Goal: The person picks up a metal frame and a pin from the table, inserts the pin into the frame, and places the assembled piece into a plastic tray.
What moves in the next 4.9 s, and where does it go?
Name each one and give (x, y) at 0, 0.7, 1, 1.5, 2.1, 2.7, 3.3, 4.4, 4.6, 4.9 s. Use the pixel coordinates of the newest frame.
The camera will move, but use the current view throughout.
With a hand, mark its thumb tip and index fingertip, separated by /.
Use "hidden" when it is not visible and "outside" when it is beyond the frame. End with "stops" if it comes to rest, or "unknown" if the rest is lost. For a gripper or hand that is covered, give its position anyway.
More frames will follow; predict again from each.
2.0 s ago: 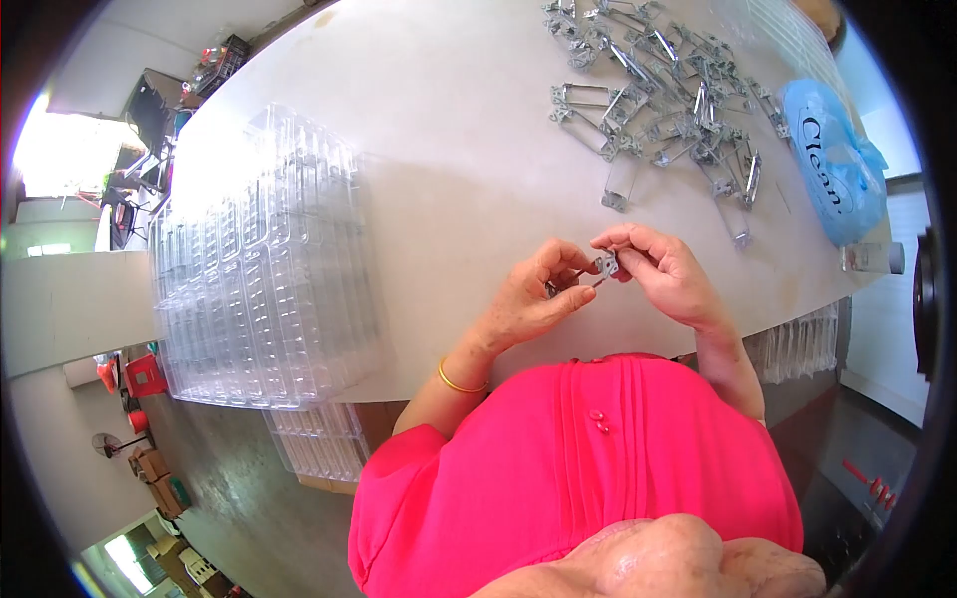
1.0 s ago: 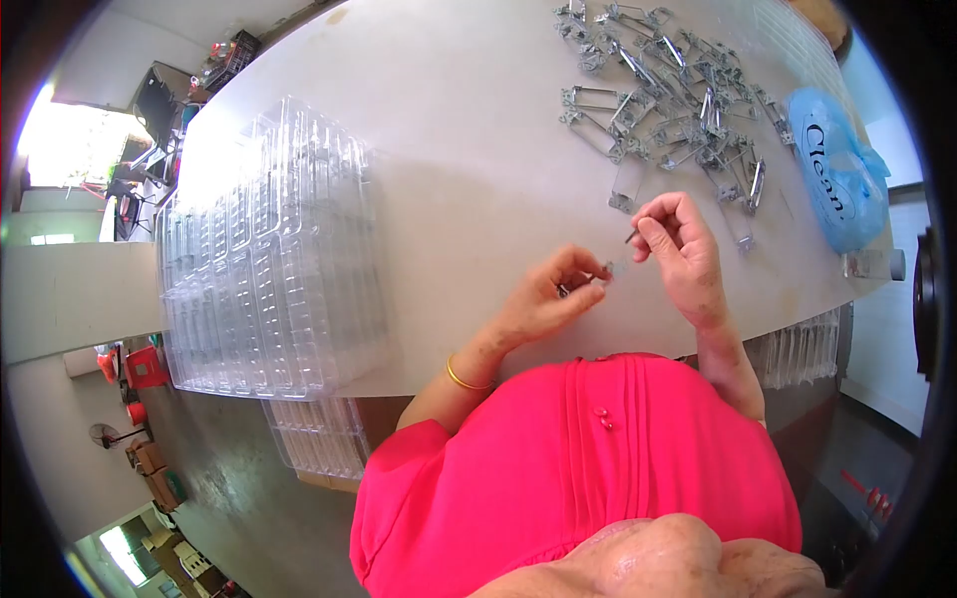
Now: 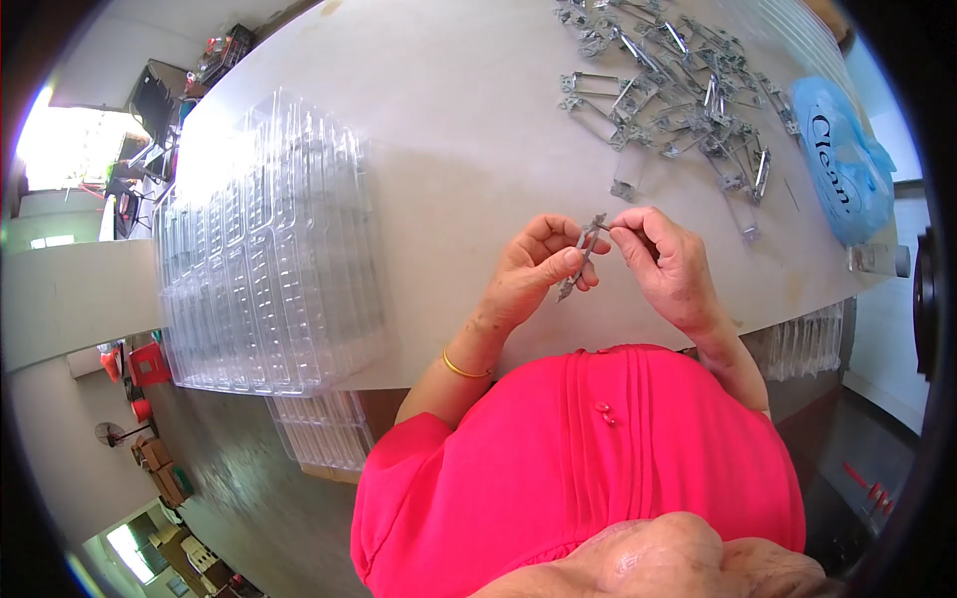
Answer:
silver metal frame: (583, 254) (586, 256) (579, 252) (567, 258) (561, 258) (551, 279) (217, 418) (156, 247) (161, 243) (178, 236)
thin dark metal pin: (607, 229) (616, 243) (634, 246) (634, 252) (669, 235) (670, 229) (658, 209) (668, 200) stops
left hand: (576, 250)/(582, 234) (591, 259)/(587, 240) (591, 270)/(583, 245) (566, 264)/(561, 255) (527, 268)/(532, 258) (530, 318)/(533, 315) (217, 422)/(205, 418) (150, 266)/(154, 255) (156, 260)/(160, 251) (174, 246)/(179, 243)
right hand: (622, 236)/(625, 232) (632, 254)/(625, 211) (644, 260)/(637, 248) (645, 256)/(644, 260) (676, 243)/(674, 245) (674, 234)/(672, 237) (664, 215)/(662, 219) (670, 203)/(669, 211) stops

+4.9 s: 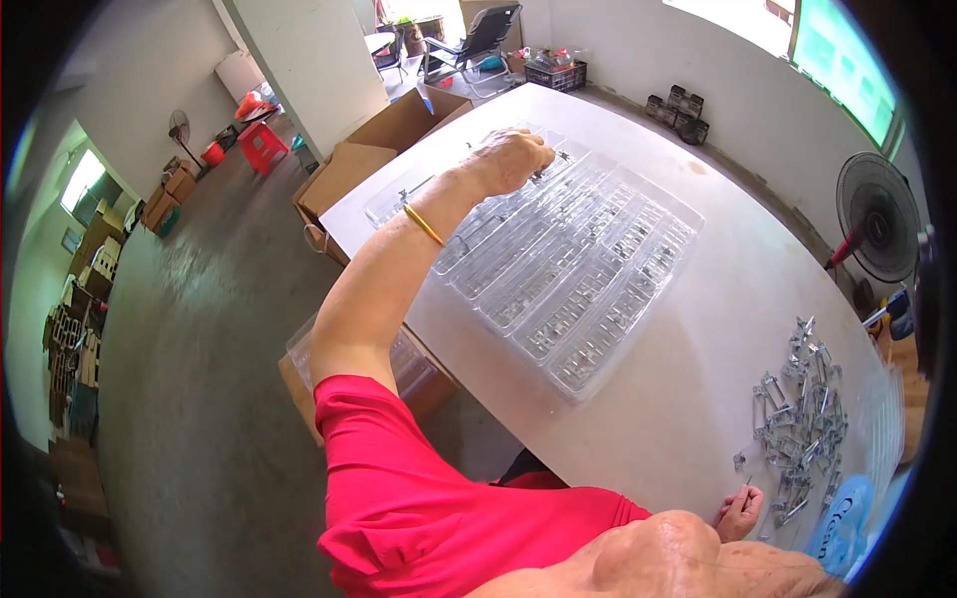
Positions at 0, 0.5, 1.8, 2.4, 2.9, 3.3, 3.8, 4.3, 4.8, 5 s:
thin dark metal pin: (748, 481) (747, 483) (741, 493) (726, 499) (729, 498) (731, 497) (735, 497) (739, 499) stops
left hand: (538, 163)/(541, 167) (540, 177)/(537, 182) (647, 459)/(644, 456) (640, 460)/(639, 460) (642, 459)/(642, 459) (643, 461)/(639, 462) (651, 461)/(647, 461) (752, 468)/(752, 444) (749, 459)/(747, 435) (744, 464)/(742, 443)
right hand: (749, 487)/(743, 491) (748, 488)/(741, 493) (741, 498)/(736, 501) (727, 506)/(724, 506) (723, 509)/(721, 507) (728, 506)/(734, 500) (731, 505)/(737, 504) (734, 507)/(739, 504) stops

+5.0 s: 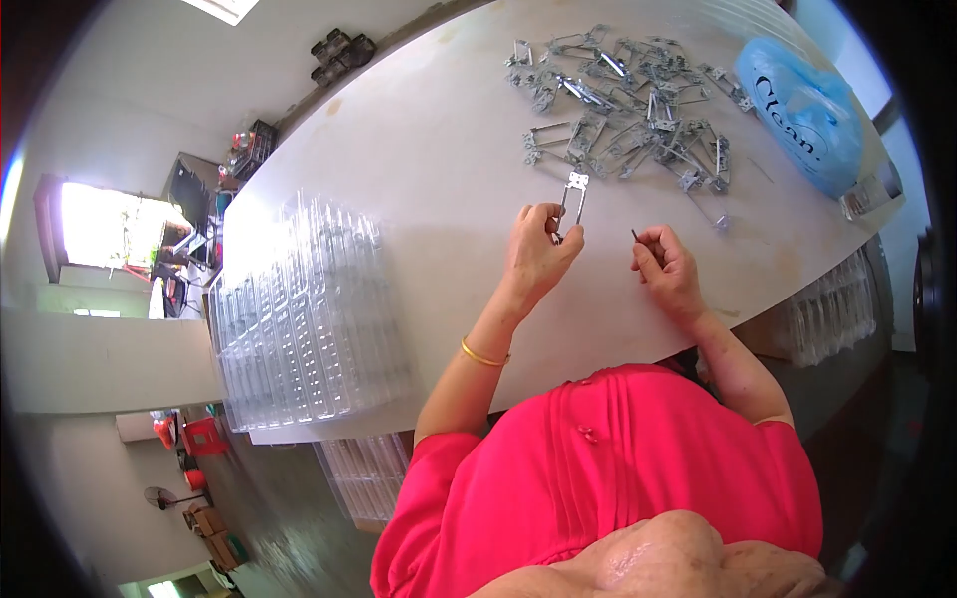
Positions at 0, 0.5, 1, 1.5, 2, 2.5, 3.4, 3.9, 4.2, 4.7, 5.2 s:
thin dark metal pin: (636, 238) (622, 242) (554, 279) (554, 283) (560, 283) (576, 268) (551, 278) (559, 288) (581, 308) (555, 286) (546, 286)
silver metal frame: (571, 208) (534, 284) (534, 306) (533, 301) (542, 312) (536, 307) (526, 298) (540, 307) (552, 323) (534, 306) (534, 304)
left hand: (578, 231)/(559, 218) (516, 285)/(553, 286) (512, 300)/(551, 307) (521, 306)/(539, 302) (543, 317)/(544, 307) (519, 304)/(551, 312) (515, 308)/(534, 295) (532, 316)/(540, 308) (545, 328)/(555, 322) (515, 301)/(552, 311) (525, 312)/(538, 301)
right hand: (638, 249)/(641, 245) (628, 249)/(626, 248) (568, 292)/(568, 283) (565, 292)/(565, 279) (562, 288)/(566, 295) (579, 256)/(581, 263) (561, 284)/(551, 273) (567, 277)/(547, 289) (572, 278)/(571, 294) (571, 283)/(577, 279) (554, 295)/(562, 316)

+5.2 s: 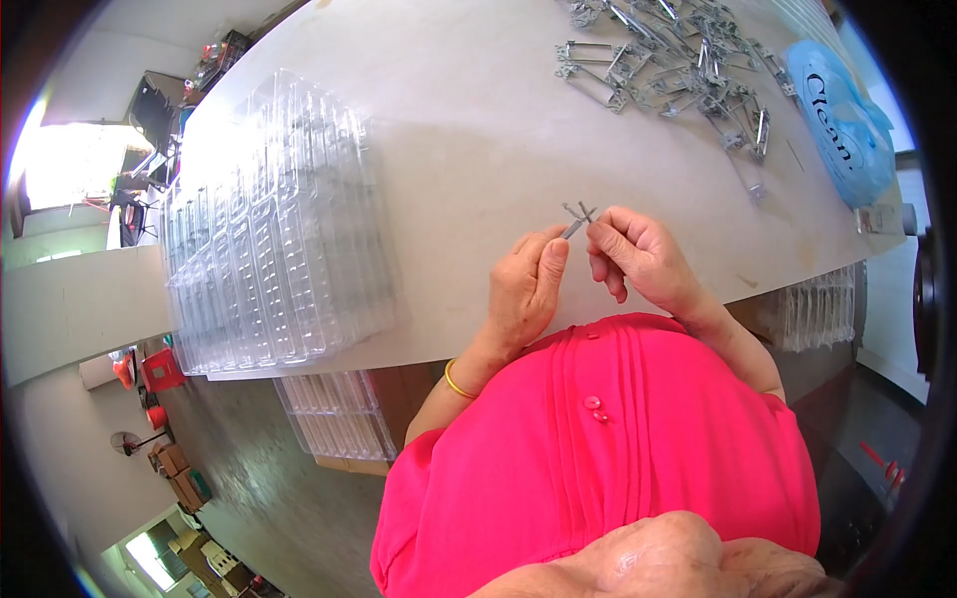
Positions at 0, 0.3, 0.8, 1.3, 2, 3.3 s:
thin dark metal pin: (586, 214) (612, 207) (609, 213) (613, 195) (586, 213) (610, 242)
silver metal frame: (568, 233) (566, 231) (578, 252) (557, 222) (561, 227) (585, 263)
left hand: (560, 241)/(568, 230) (554, 236)/(568, 236) (545, 231)/(572, 225) (559, 246)/(570, 195) (540, 221)/(577, 240) (590, 268)/(581, 259)
right hand: (597, 226)/(600, 252) (617, 225)/(618, 231) (616, 224)/(616, 217) (617, 204)/(606, 212) (600, 225)/(592, 226) (611, 214)/(608, 225)

